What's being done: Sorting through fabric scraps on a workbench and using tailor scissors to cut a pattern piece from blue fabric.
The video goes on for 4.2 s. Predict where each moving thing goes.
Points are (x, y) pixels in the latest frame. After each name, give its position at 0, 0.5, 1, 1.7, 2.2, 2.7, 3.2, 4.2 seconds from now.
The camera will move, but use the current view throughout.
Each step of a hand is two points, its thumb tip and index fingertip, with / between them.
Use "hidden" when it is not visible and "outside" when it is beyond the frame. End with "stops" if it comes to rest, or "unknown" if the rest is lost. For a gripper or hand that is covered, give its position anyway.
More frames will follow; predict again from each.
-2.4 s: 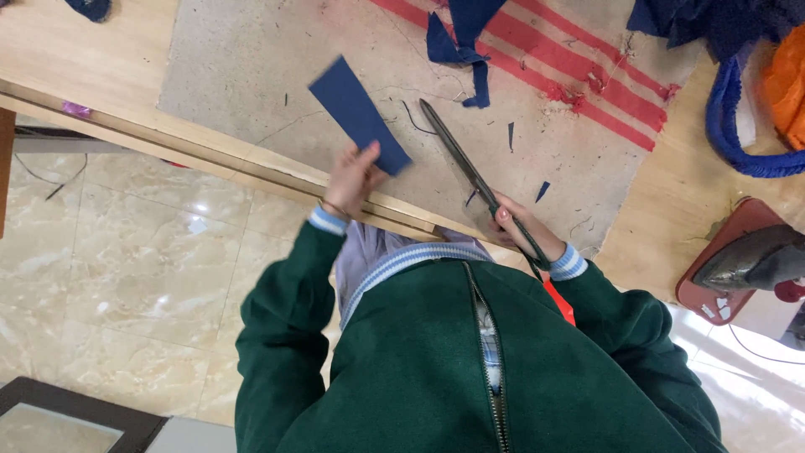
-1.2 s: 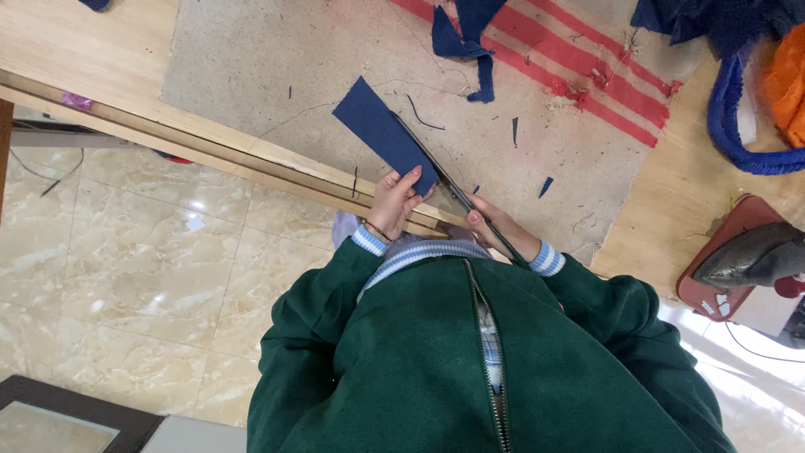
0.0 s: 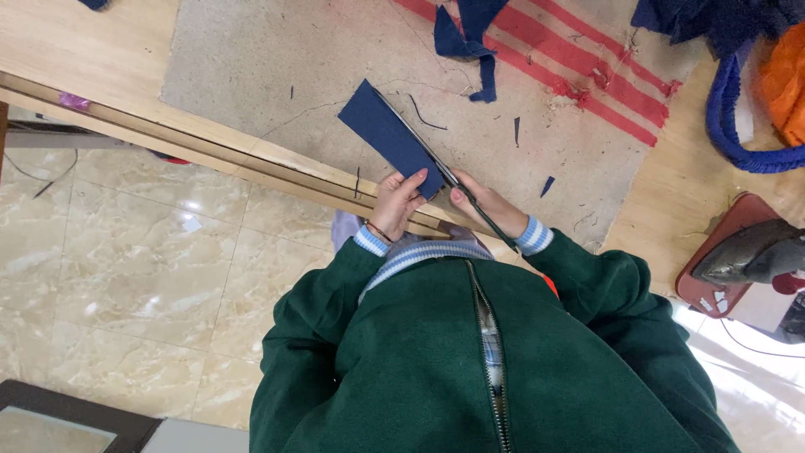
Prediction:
tailor scissors: (450, 177) (447, 171) (443, 164) (492, 197) (502, 221) (601, 142) stops
small tapered blue pattern piece: (389, 136) (391, 138) (391, 138) (389, 136) (389, 136) (323, 63) outside outside
ragged blue fabric scraps: (463, 48) (463, 48) (463, 48) (463, 48) (463, 48) (463, 48) (463, 48) (436, 64)
left hand: (431, 170)/(431, 167) (433, 170)/(433, 165) (432, 168)/(432, 164) (434, 178)/(435, 193) (436, 187)/(447, 192) unknown
right hand: (445, 188)/(439, 171) (440, 178)/(433, 162) (443, 172)/(438, 159) (516, 207)/(486, 205) (524, 241)/(497, 227) (572, 173)/(609, 142) (571, 154)/(598, 131) (401, 113)/(406, 106)

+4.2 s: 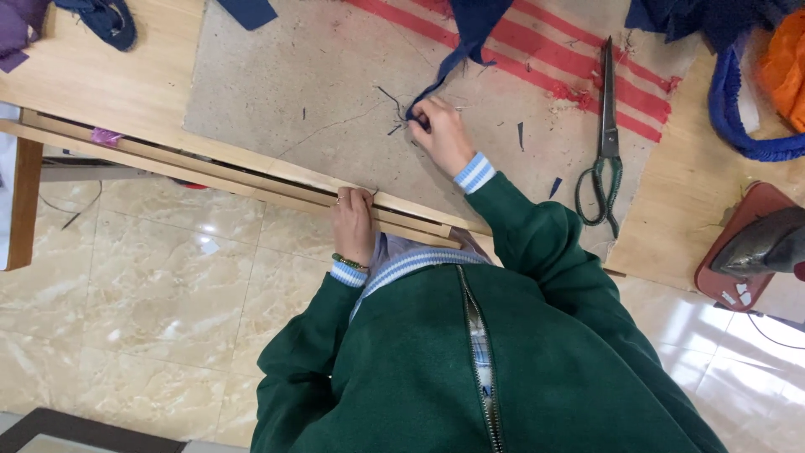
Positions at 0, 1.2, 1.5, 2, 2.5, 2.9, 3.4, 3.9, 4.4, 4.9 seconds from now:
ragged blue fabric scraps: (440, 78) (489, 105) (498, 104) (546, 151) (549, 149) (547, 148) (561, 161) (580, 168) (551, 158) (439, 170)
left hand: (369, 198)/(367, 201) (304, 111)/(301, 112) (392, 128)/(391, 134) (439, 143)/(433, 140) (489, 198)/(492, 185) (494, 190)/(492, 191) (549, 180)/(553, 180) (542, 160)/(543, 155) (530, 146)/(556, 154) (443, 162)/(439, 156)
right hand: (409, 126)/(413, 120) (513, 130)/(519, 125) (528, 133)/(533, 131) (571, 183)/(578, 180) (555, 189)/(570, 179) (558, 187)/(567, 180) (562, 187)/(572, 175) (580, 184)/(579, 184) (542, 172)/(546, 167) (539, 135)/(532, 128)

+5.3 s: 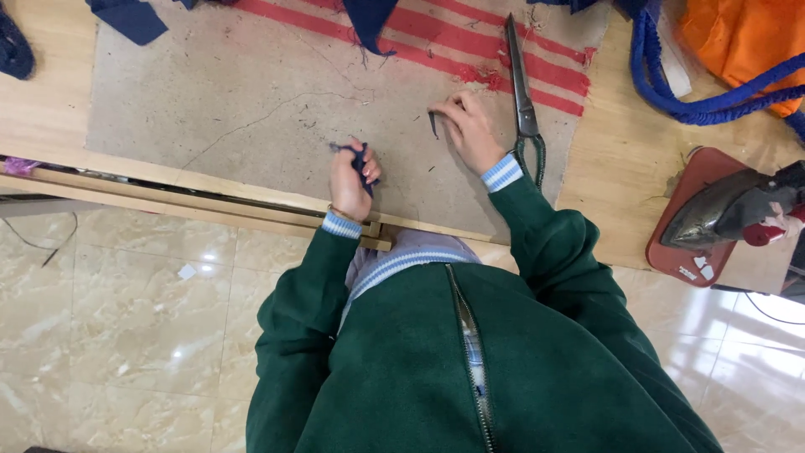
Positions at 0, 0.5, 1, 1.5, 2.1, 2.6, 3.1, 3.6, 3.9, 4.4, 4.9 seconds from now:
ragged blue fabric scraps: (360, 164) (406, 132) (408, 132) (409, 134) (409, 134) (412, 127) (417, 122) stops
left hand: (358, 150)/(357, 150) (411, 120)/(418, 117) (402, 119)/(423, 108) (401, 121)/(423, 103) (404, 117)/(424, 106) (427, 119)/(422, 104) (429, 112)/(415, 93) stops
right hand: (449, 114)/(434, 113) (450, 115)/(433, 116) (434, 117)/(432, 112) (436, 115)/(443, 120) (436, 123)/(439, 122) (447, 121)/(442, 114) (448, 118)/(438, 116) (453, 119)/(439, 114) (452, 120)/(438, 117) (435, 112)/(439, 111) (444, 137)/(447, 141)

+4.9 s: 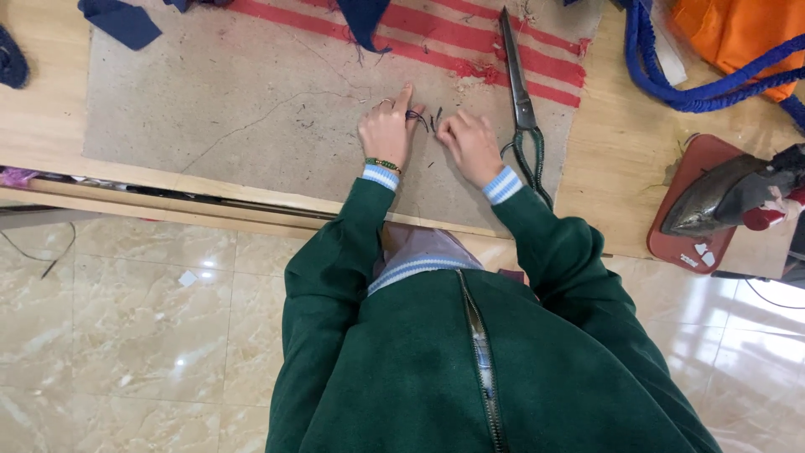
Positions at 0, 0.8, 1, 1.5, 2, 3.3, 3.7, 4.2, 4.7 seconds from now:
ragged blue fabric scraps: (413, 116) (413, 114) (413, 115) (414, 114) (414, 112) (412, 114) (406, 119) (364, 146) (262, 139)
left hand: (425, 106)/(409, 88) (430, 110)/(408, 86) (430, 110)/(409, 86) (430, 108)/(408, 84) (431, 107)/(409, 85) (430, 108)/(408, 86) (418, 108)/(408, 91) (358, 129)/(374, 124) (252, 120)/(271, 112)
right hand: (440, 131)/(443, 135) (444, 123)/(436, 123) (445, 125)/(435, 121) (449, 126)/(435, 120) (447, 122)/(439, 115) (455, 100)/(456, 103) (441, 111)/(443, 107) (375, 136)/(371, 132) (326, 114)/(328, 114)

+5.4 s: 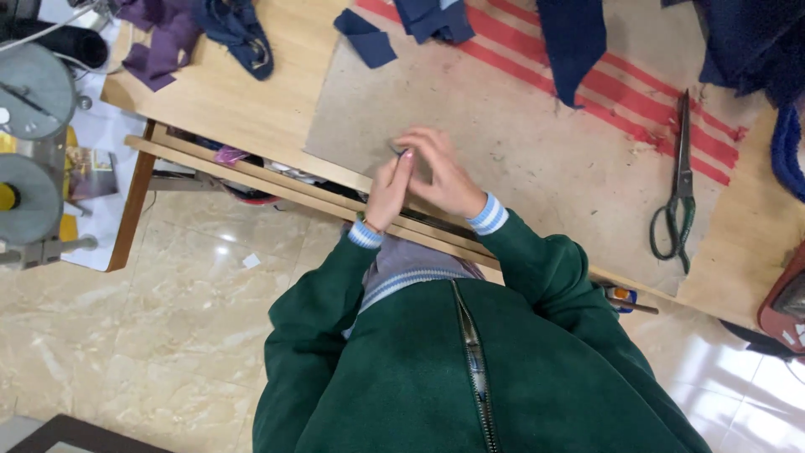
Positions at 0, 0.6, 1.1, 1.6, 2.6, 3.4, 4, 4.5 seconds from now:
small tapered blue pattern piece: (366, 39) (366, 39) (366, 39) (366, 39) (366, 39) (371, 44) outside outside
ragged blue fabric scraps: (401, 152) (340, 176) (295, 194) (223, 243) hidden hidden hidden hidden
stack of navy and light blue strips: (434, 18) (434, 18) (434, 18) (434, 18) (434, 18) (434, 18) (434, 18) outside
left hand: (408, 152)/(419, 173) (118, 263)/(129, 250) (308, 193)/(317, 190) (217, 220)/(216, 228) (399, 119)/(387, 97) (365, 31)/(338, 18) outside outside
right hand: (404, 181)/(397, 146) (348, 190)/(343, 193) (276, 163)/(259, 148) (385, 166)/(378, 145) (468, 211)/(471, 176) (556, 201)/(561, 191) (562, 185)/(565, 188) (559, 186)/(562, 189)

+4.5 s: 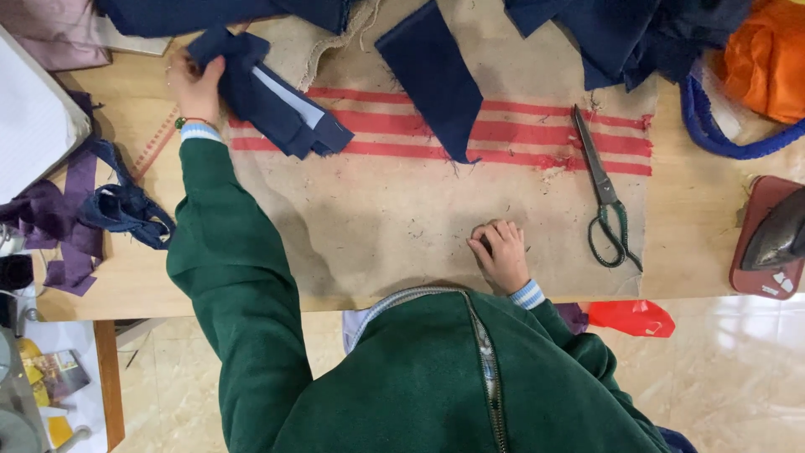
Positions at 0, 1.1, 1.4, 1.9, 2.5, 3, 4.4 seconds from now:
tailor scissors: (604, 190) (647, 180) (687, 177) (694, 176) stops
small tapered blue pattern piece: (230, 50) (132, 83) stops
stack of navy and light blue strips: (279, 103) (196, 94) stops
pointed blue fabric offcut: (433, 78) (426, 56) (417, 20) hidden hidden hidden hidden
large navy fabric piece: (625, 40) (625, 40) (625, 40) (627, 28) (498, 141) (413, 158) (458, 183)
left hand: (218, 54)/(200, 52) (442, 116)/(434, 106) (392, 41)/(396, 36) (484, 161)/(475, 132) (430, 187)/(424, 180) (287, 200)/(267, 200) (262, 247)/(257, 235)
right hand: (471, 240)/(476, 240) (637, 182)/(656, 173) (678, 178)/(697, 169) (619, 21)/(637, 13) (489, 246)/(484, 237) (484, 197)/(494, 166) (674, 172)/(663, 173)

